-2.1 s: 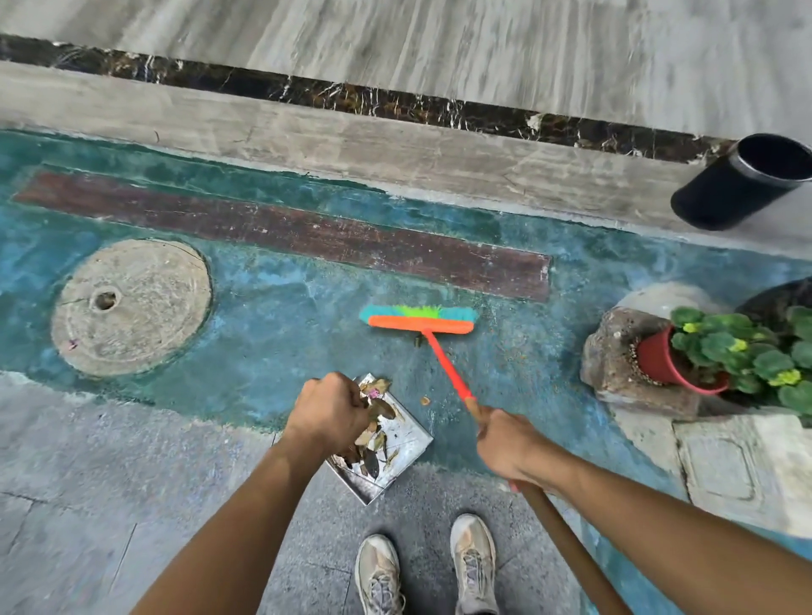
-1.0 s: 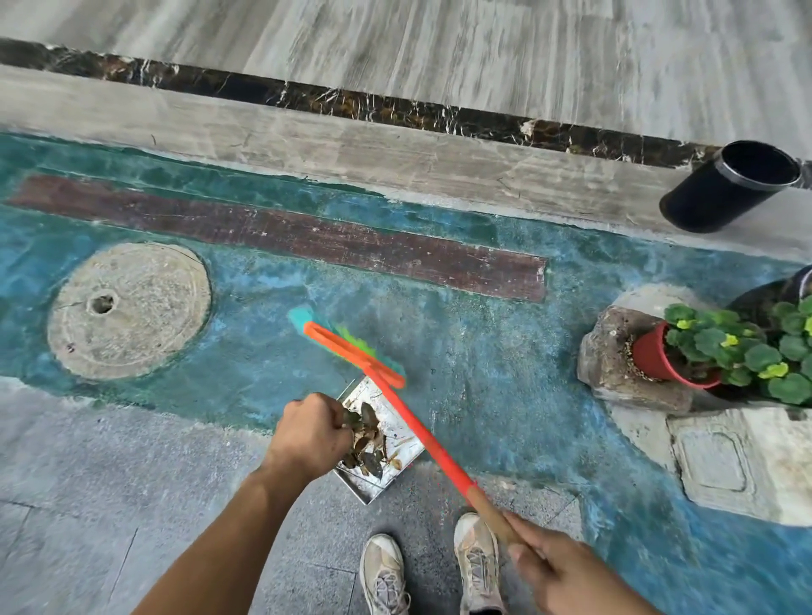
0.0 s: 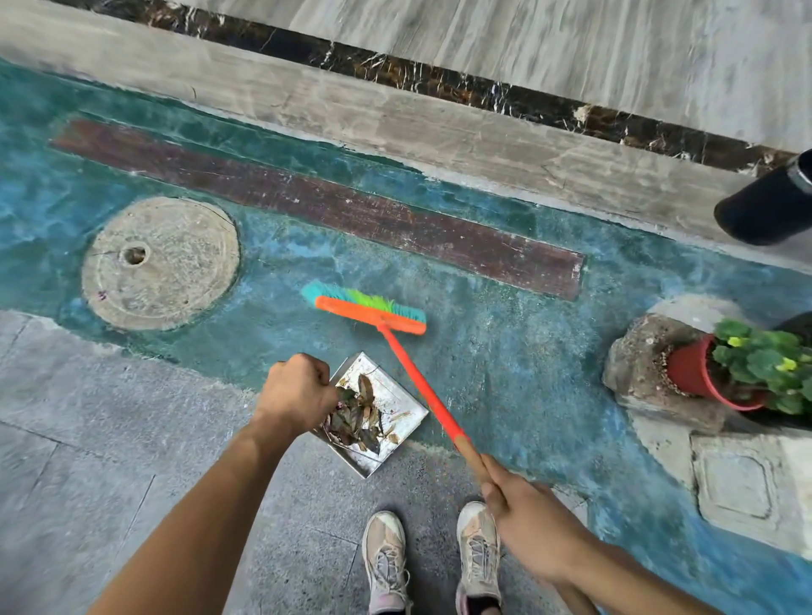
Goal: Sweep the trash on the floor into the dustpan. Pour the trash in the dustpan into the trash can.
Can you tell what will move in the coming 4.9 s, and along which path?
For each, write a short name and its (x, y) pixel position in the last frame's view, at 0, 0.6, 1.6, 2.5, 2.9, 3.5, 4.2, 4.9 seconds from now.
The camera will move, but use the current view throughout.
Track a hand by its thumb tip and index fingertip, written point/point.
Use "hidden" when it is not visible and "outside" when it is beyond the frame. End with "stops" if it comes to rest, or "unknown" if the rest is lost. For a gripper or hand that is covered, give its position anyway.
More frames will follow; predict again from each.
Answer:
orange broom with wooden handle: (457, 436) (459, 461) hidden outside outside outside outside outside
long-handled metal dustpan: (369, 415) (375, 390) hidden outside outside outside outside outside
pile of dry leaves and scraps: (355, 416) (362, 390) hidden outside outside outside outside outside
left hand: (318, 392)/(309, 400) (312, 360)/(303, 359) unknown
right hand: (483, 481)/(463, 431) (474, 539)/(474, 472) unknown

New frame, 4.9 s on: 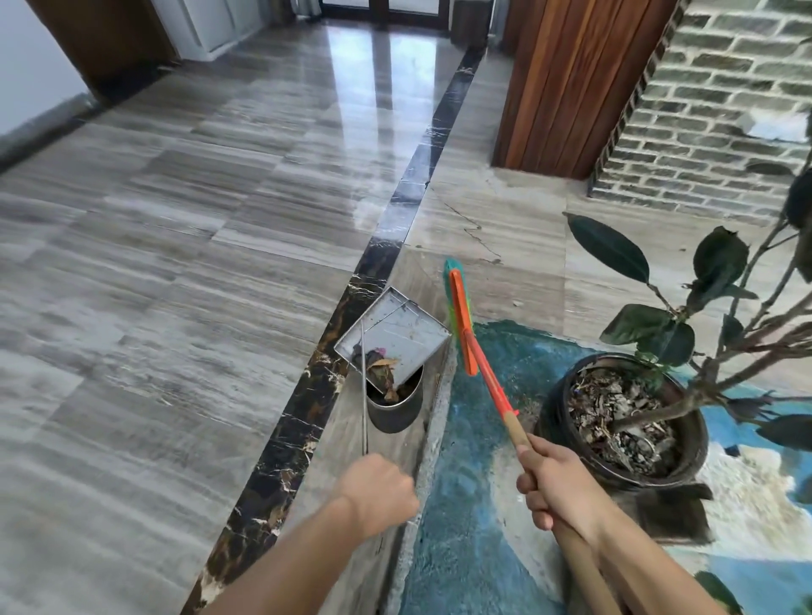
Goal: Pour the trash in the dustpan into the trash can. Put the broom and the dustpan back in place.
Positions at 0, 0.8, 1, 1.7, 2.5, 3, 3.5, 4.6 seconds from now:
orange broom with wooden handle: (509, 416) (490, 426) (487, 423) (494, 438) (590, 460) hidden hidden hidden
long-handled metal dustpan: (392, 339) (395, 344) (393, 344) (393, 350) (388, 354) hidden hidden hidden
left hand: (380, 487)/(380, 492) (372, 554)/(382, 531) (371, 554)/(361, 533) (367, 582)/(351, 581) (447, 385)/(355, 433) unknown
right hand: (518, 447)/(505, 439) (497, 468)/(486, 471) (493, 466)/(481, 465) (505, 478)/(492, 478) (605, 495)/(608, 494) unknown

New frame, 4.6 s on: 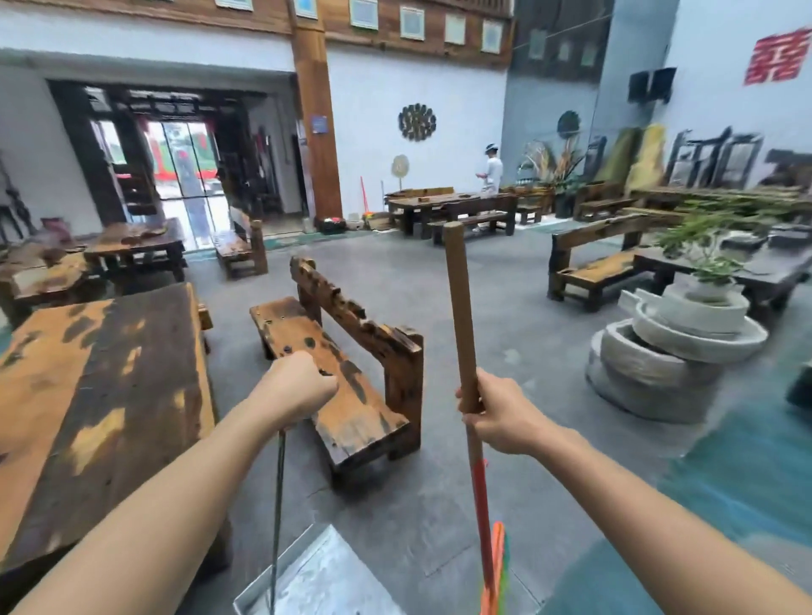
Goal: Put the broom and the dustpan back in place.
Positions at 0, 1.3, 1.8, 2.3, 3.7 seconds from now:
orange broom with wooden handle: (477, 459) (522, 260) (497, 239) (460, 241) (370, 300)
long-handled metal dustpan: (317, 581) (490, 283) (469, 256) (445, 251) (369, 312)
left hand: (332, 378)/(314, 394) (479, 230)/(475, 230) (461, 216)/(456, 217) (434, 227)/(427, 230) (364, 307)/(360, 314)
right hand: (471, 416)/(462, 399) (518, 246)/(516, 238) (494, 227)/(492, 223) (456, 235)/(453, 231) (361, 300)/(360, 298)

